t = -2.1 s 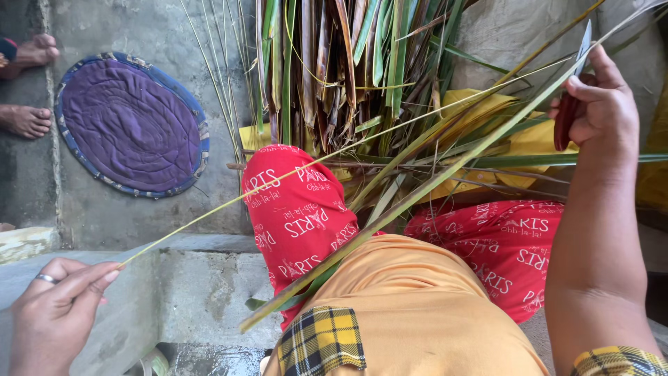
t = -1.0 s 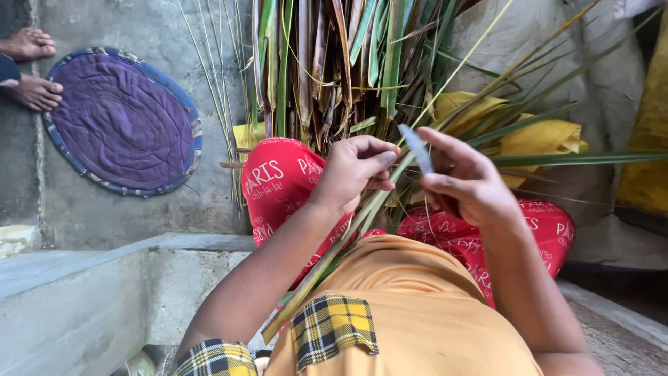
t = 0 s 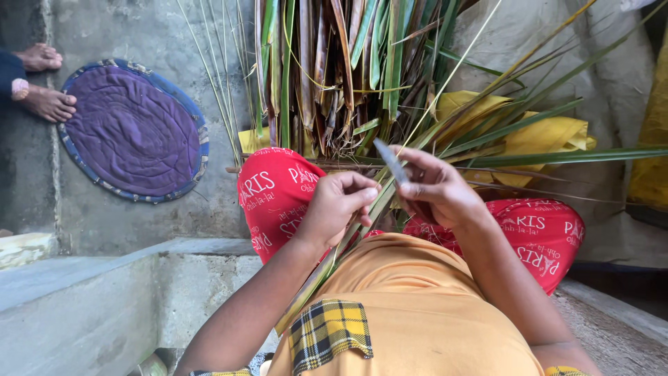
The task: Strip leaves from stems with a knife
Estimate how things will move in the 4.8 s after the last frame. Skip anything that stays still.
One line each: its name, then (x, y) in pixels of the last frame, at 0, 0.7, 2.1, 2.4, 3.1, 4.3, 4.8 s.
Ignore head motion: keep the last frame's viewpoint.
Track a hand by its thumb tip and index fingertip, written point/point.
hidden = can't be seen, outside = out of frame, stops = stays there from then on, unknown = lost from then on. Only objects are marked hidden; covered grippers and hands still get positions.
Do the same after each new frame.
knife with red handle: (402, 178) (453, 136) hidden (512, 162) (476, 185) (556, 192) (507, 171)
thin pale leaf midrib: (436, 99) (437, 134) (180, 117) (203, 118) hidden hidden hidden
brown palm leaflet with midrib: hidden hidden hidden hidden hidden (373, 81) (241, 242)
left hand: (378, 191)/(379, 184) (326, 260)/(330, 256) (195, 197)/(190, 185) (212, 172)/(202, 161) (313, 70)/(315, 70) (528, 152)/(531, 151) (405, 165)/(432, 157)
right hand: (402, 191)/(395, 149) (450, 141)/(451, 107) (568, 138)/(554, 149) (508, 171)/(504, 152) (473, 184)/(474, 164) (535, 206)/(566, 150) (506, 171)/(503, 148)

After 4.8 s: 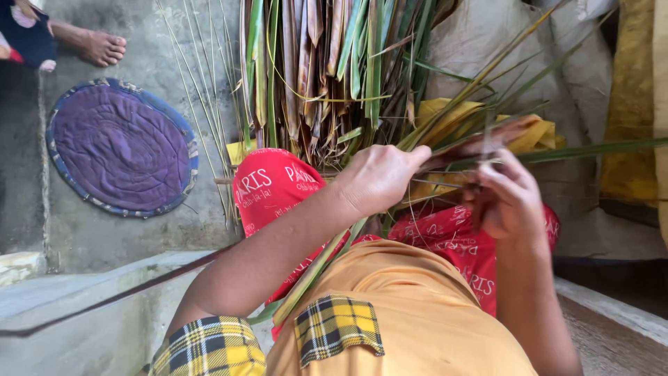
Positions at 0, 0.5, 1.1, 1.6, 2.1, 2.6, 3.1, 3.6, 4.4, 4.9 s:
knife with red handle: (484, 172) (440, 186) (416, 168) (437, 137) (405, 184) (395, 184) (405, 169) (390, 181) (487, 144) (500, 126)
brown palm leaflet with midrib: (235, 249) (268, 239) (229, 302) (256, 267) (222, 306) (229, 301) (241, 276) (229, 278) (205, 213) (502, 107)
left hand: (389, 170)/(414, 162) (423, 163)/(421, 164) (392, 176)/(394, 189) (379, 181)/(380, 186) (379, 162)/(383, 167) (371, 169)/(370, 178) (363, 183)/(363, 190) (362, 172)/(363, 181) (399, 181)/(395, 184) (456, 207)/(466, 198)
right hand: (484, 172)/(480, 152) (441, 176)/(435, 167) (419, 179)/(437, 144) (432, 151)/(437, 135) (409, 190)/(400, 166) (390, 182)/(395, 175) (403, 175)/(412, 159) (397, 187)/(395, 172) (465, 146)/(472, 131) (495, 92)/(505, 77)

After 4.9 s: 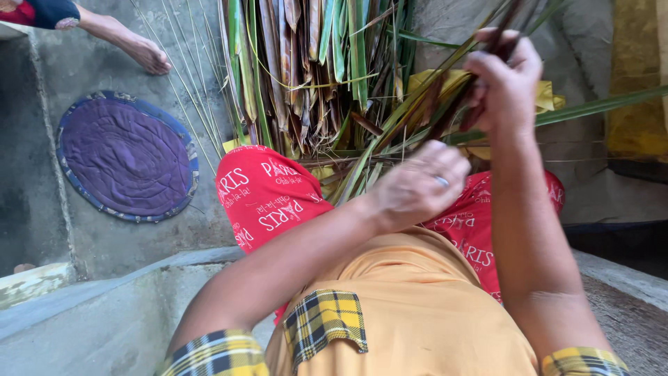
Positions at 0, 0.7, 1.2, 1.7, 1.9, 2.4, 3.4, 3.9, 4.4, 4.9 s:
knife with red handle: (480, 94) (443, 104) (381, 139) (384, 138) (404, 140) (407, 106) (478, 69) (453, 83) (424, 99) (391, 117)
brown palm leaflet with midrib: (480, 73) (386, 56) (379, 67) (384, 72) (397, 74) (389, 86) (349, 130) (348, 132) (252, 78) (392, 77)
left hand: (443, 184)/(453, 174) (354, 139)/(352, 136) (358, 152)/(361, 155) (358, 167)/(362, 168) (356, 195)/(359, 193) (314, 203)/(315, 206) (145, 284)/(147, 270) (99, 286)/(107, 271) (232, 178)/(233, 166) (346, 168)/(354, 160)
right hand: (471, 57)/(481, 39) (430, 125)/(438, 105) (380, 152)/(380, 132) (378, 147)/(377, 132) (389, 130)/(391, 106) (399, 102)/(407, 74) (472, 59)/(488, 27) (641, 50)/(623, 16) unknown

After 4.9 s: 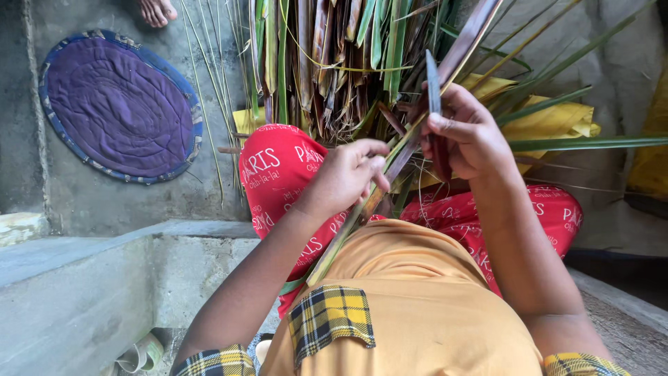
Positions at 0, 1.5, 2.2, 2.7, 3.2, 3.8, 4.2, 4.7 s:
knife with red handle: (435, 115) (447, 106) (539, 71) (590, 102) (404, 148) (388, 152) (407, 132) (401, 132)
brown palm leaflet with midrib: (449, 73) (426, 119) (377, 159) (323, 88) (423, 71) (427, 76) (423, 90) (415, 88)
purplish-brown leaf strip: hidden hidden (435, 144) (455, 119) stops
left hand: (382, 161)/(389, 153) (305, 243)/(312, 251) (158, 302)/(175, 302) (257, 204)/(263, 209) (375, 151)/(377, 158) (362, 171)/(364, 163) (341, 193)/(345, 184) (340, 205)/(344, 197)
right hand: (427, 122)/(426, 96) (443, 102)/(446, 72) (535, 60)/(560, 33) (600, 111)/(589, 107) (404, 165)/(404, 125) (386, 162)/(386, 131) (409, 145)/(404, 117) (398, 146)/(392, 114)

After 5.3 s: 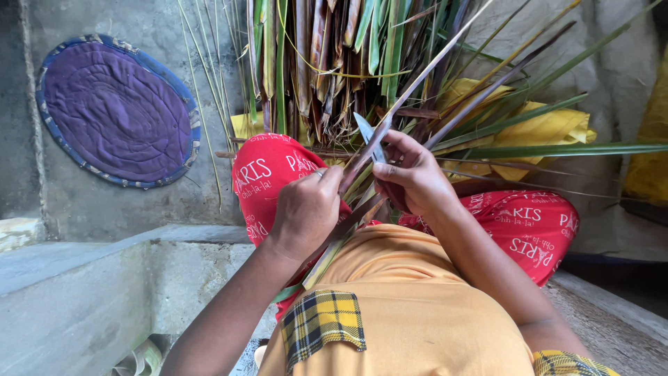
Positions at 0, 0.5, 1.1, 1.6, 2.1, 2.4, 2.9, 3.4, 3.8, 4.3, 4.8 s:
knife with red handle: (378, 155) (430, 126) (525, 90) (516, 107) (509, 119) (473, 85) (422, 94) (498, 57) (575, 51) (556, 67) (494, 104)
brown palm leaflet with midrib: (405, 96) (414, 124) (427, 149) (352, 92) (244, 76) (338, 81) (379, 82) (371, 83) (350, 94) (310, 113) (165, 92)
left hand: (335, 188)/(339, 179) (313, 235)/(322, 233) (251, 285)/(259, 285) (156, 263)/(159, 252) (206, 181)/(212, 180) (215, 188)/(219, 180) (212, 179)/(214, 173) (167, 178)/(172, 170) (129, 184)/(132, 174) (110, 169)/(113, 166) (166, 164)/(169, 155)
right hand: (373, 167)/(378, 134) (425, 130)/(433, 103) (517, 87)/(533, 59) unknown

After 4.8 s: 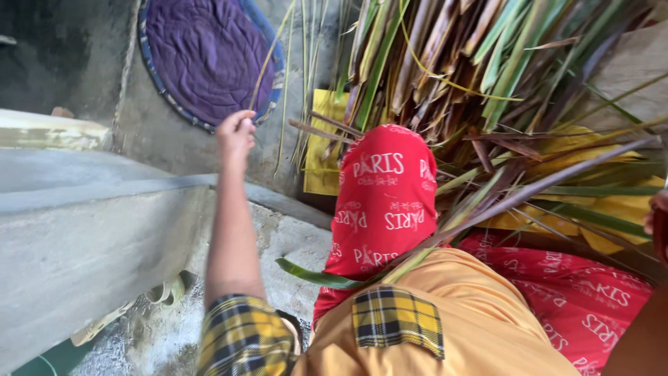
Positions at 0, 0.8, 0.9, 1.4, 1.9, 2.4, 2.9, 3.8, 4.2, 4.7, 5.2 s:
knife with red handle: (620, 169) (509, 186) (560, 183) (560, 223) (558, 202) (594, 263) (579, 225) (519, 190) (530, 174) (527, 187) (502, 182)
green palm leaflet: hidden hidden hidden outside (591, 46) (579, 90) (359, 169) (374, 258) (362, 275) (372, 264) (376, 265)
purplish-brown leaf strip: (527, 191) (573, 166) (604, 174) outside outside outside outside hidden hidden hidden hidden
left hand: (248, 121)/(254, 113) (355, 39)/(367, 28) (374, 32)/(385, 23) (468, 40)/(464, 50) (556, 156)/(552, 148) (588, 201)/(589, 213) (547, 156)/(547, 161) (504, 182)/(495, 192) (479, 186)/(482, 180) (475, 174)/(483, 170) (489, 185)/(496, 181)
right hand: (649, 194)/(646, 204) (505, 197)/(512, 196) (550, 174)/(565, 200) (556, 228)/(555, 221) (576, 153)/(574, 152) (568, 252)/(585, 243) (595, 215)/(587, 193) (521, 201)/(534, 175) (522, 181)/(534, 157) (530, 193)/(534, 169) (500, 195)/(510, 173)

